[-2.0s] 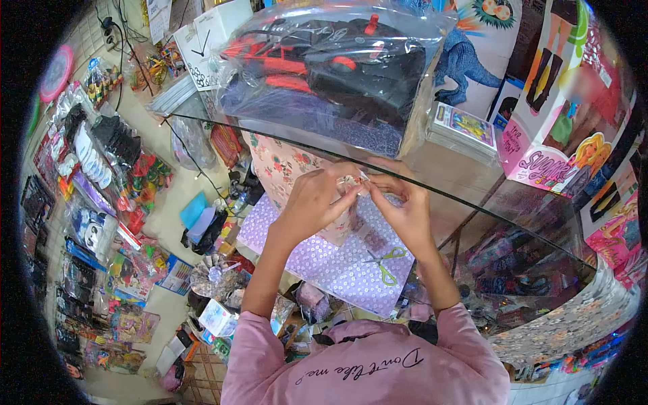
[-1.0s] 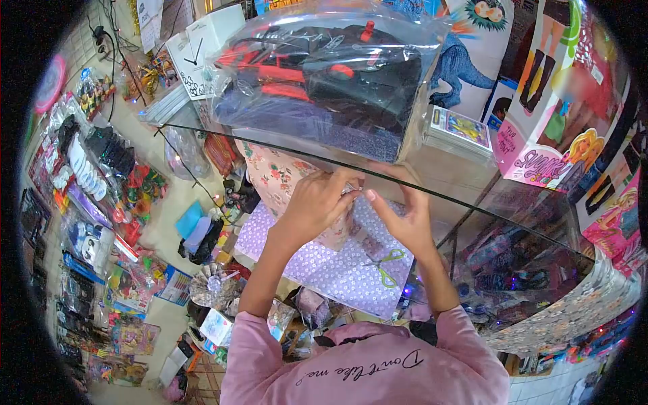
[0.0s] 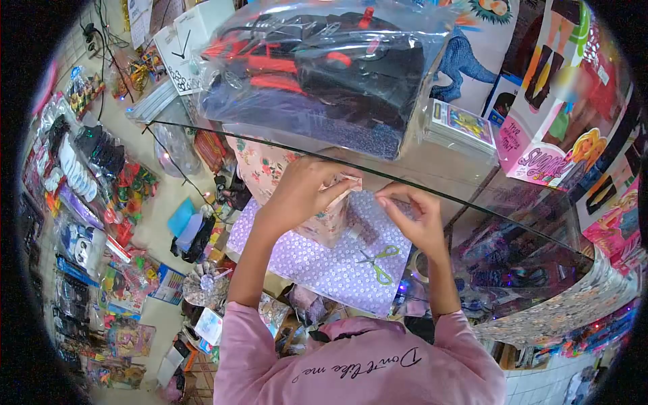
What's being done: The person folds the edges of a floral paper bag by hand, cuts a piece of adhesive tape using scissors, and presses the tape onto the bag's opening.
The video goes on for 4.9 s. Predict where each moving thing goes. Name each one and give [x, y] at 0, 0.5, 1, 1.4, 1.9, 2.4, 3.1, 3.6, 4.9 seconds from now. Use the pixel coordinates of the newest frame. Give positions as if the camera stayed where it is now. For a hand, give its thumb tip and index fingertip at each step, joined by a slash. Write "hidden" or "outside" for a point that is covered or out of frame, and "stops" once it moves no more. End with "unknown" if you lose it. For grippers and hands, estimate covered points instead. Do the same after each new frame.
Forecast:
left hand: [355, 187]/[351, 177] [353, 187]/[350, 169] [350, 186]/[342, 168] [353, 186]/[344, 167] [350, 185]/[341, 170] [351, 184]/[348, 164] [353, 189]/[347, 181] [348, 190]/[345, 184] [348, 189]/[350, 179]
right hand: [384, 204]/[381, 193] [366, 194]/[379, 168] [367, 190]/[383, 170] [368, 187]/[383, 169] [361, 187]/[375, 164] [360, 197]/[363, 190] [360, 201]/[362, 194] [356, 200]/[363, 195] [364, 176]/[360, 175]

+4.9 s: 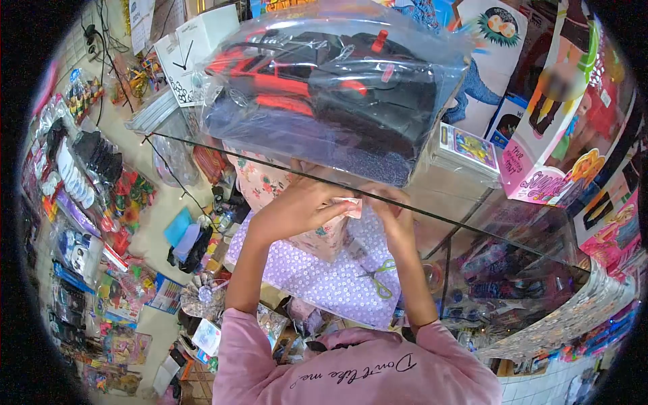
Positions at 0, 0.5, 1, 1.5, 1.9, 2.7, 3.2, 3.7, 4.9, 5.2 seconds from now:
floral paper bag: [286, 198] [286, 197] [286, 196] [284, 199] [284, 196] [284, 196] [295, 204] [298, 209] stops
green-handled scissors: [376, 276] [376, 276] [376, 276] [376, 276] [376, 276] hidden hidden hidden [389, 284] [407, 253]
piece of clear adhesive tape: hidden hidden hidden hidden [367, 212] [360, 213] [354, 221] [350, 230] [359, 215] [358, 217]
left hand: [352, 209]/[354, 198] [352, 211]/[351, 202] [353, 211]/[352, 202] [353, 209]/[352, 202] [351, 207]/[350, 193] [356, 210]/[351, 197] [356, 252]/[351, 234] [350, 267]/[345, 255] [343, 217]/[351, 208] [349, 218]/[353, 212]
right hand: [367, 196]/[363, 195] [364, 223]/[372, 211] [363, 216]/[369, 201] [360, 210]/[361, 199] [365, 221]/[373, 212] [356, 220]/[361, 216] [359, 219]/[361, 215] [357, 235]/[362, 223] [398, 297]/[394, 279] [412, 272]/[410, 246]

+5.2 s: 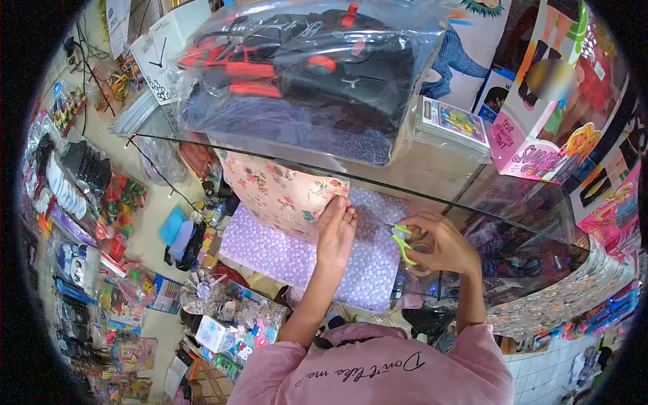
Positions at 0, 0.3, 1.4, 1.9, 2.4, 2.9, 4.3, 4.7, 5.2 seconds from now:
floral paper bag: [283, 196] [283, 196] [283, 196] [283, 196] [283, 196] [283, 196] [272, 192] [264, 187] [265, 187]
green-handled scissors: [397, 234] [389, 230] [377, 221] [378, 217] [387, 241] [378, 250] [328, 248] stops
piece of clear adhesive tape: [345, 199] [343, 198] [341, 201] [342, 201] [374, 242] hidden hidden hidden hidden
left hand: [337, 201]/[340, 195] [337, 207]/[340, 201] [340, 210]/[340, 208] [341, 209]/[341, 208] [377, 247]/[378, 241] [376, 259]/[377, 253] [228, 156]/[220, 137] [231, 150]/[218, 155] [231, 159]/[219, 162]
right hand: [404, 253]/[401, 226] [396, 248]/[394, 220] [392, 237]/[383, 216] [389, 234]/[385, 212] [388, 251]/[394, 242] [380, 255]/[385, 250] [313, 188]/[342, 175] [318, 180]/[325, 169] [294, 177]/[313, 162]

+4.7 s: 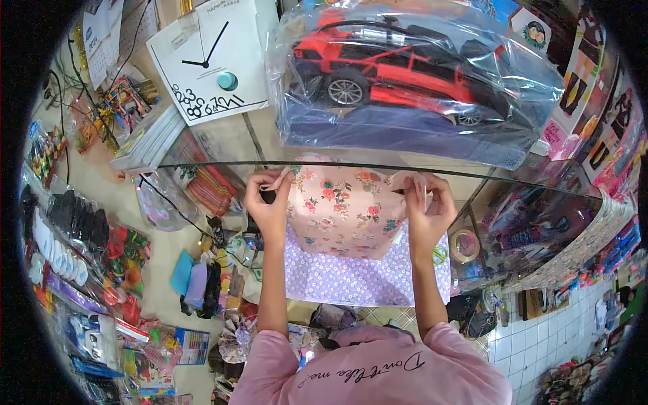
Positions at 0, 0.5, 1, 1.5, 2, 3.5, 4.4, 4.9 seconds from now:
left hand: [289, 176]/[273, 183] [290, 185]/[277, 190] [289, 182]/[270, 168] [364, 205]/[348, 176] [374, 178]/[364, 161] [370, 177]/[376, 159] [350, 197]/[322, 172] [299, 201]/[244, 200]
right hand: [409, 191]/[418, 179] [388, 192]/[412, 174] [403, 197]/[426, 164] [393, 195]/[409, 160] [394, 184]/[405, 181] [359, 205]/[369, 194] [384, 208]/[423, 178] [362, 208]/[428, 182]

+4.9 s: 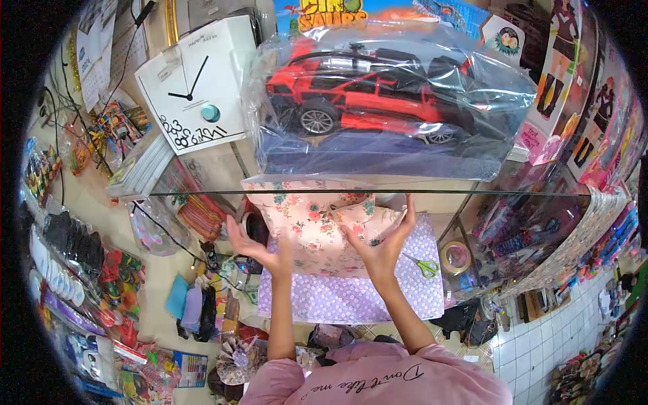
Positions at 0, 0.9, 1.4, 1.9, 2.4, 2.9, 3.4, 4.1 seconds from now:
floral paper bag: [324, 228] [352, 263] [362, 261] [370, 264] [370, 261] [371, 263] [369, 260] [365, 253]
left hand: [285, 225]/[232, 225] [351, 295]/[295, 283] [309, 276]/[288, 269] [333, 283]/[333, 281] [350, 275]/[353, 265] [357, 272]/[358, 262] [372, 276]/[366, 260] [380, 272]/[375, 253]
right hand: [346, 229]/[410, 199] [388, 258]/[420, 221] [391, 257]/[395, 241] [390, 260]/[391, 246] [392, 264]/[391, 246] [392, 263]/[389, 249] [392, 253]/[389, 244] [385, 256]/[378, 242]

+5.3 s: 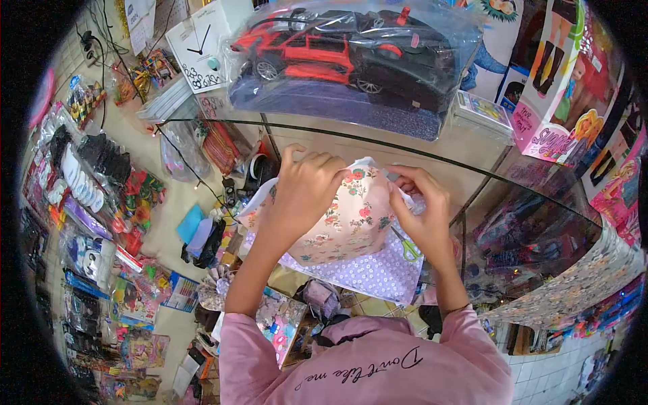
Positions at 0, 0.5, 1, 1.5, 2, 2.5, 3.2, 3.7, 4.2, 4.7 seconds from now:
left hand: [345, 177]/[339, 173] [367, 179]/[362, 164] [365, 176]/[360, 169] [367, 173]/[362, 165] [365, 169]/[361, 159] [365, 169]/[363, 155] [362, 168]/[364, 151] [367, 172]/[368, 153] [402, 183]/[395, 177] [404, 191]/[398, 182]
right hand: [394, 190]/[392, 171] [395, 186]/[393, 170] [410, 185]/[406, 161] [383, 186]/[398, 156] [399, 179]/[415, 156] [397, 206]/[413, 189] [408, 203]/[416, 191] [420, 195]/[423, 189] [422, 190]/[423, 183] [427, 194]/[428, 188]

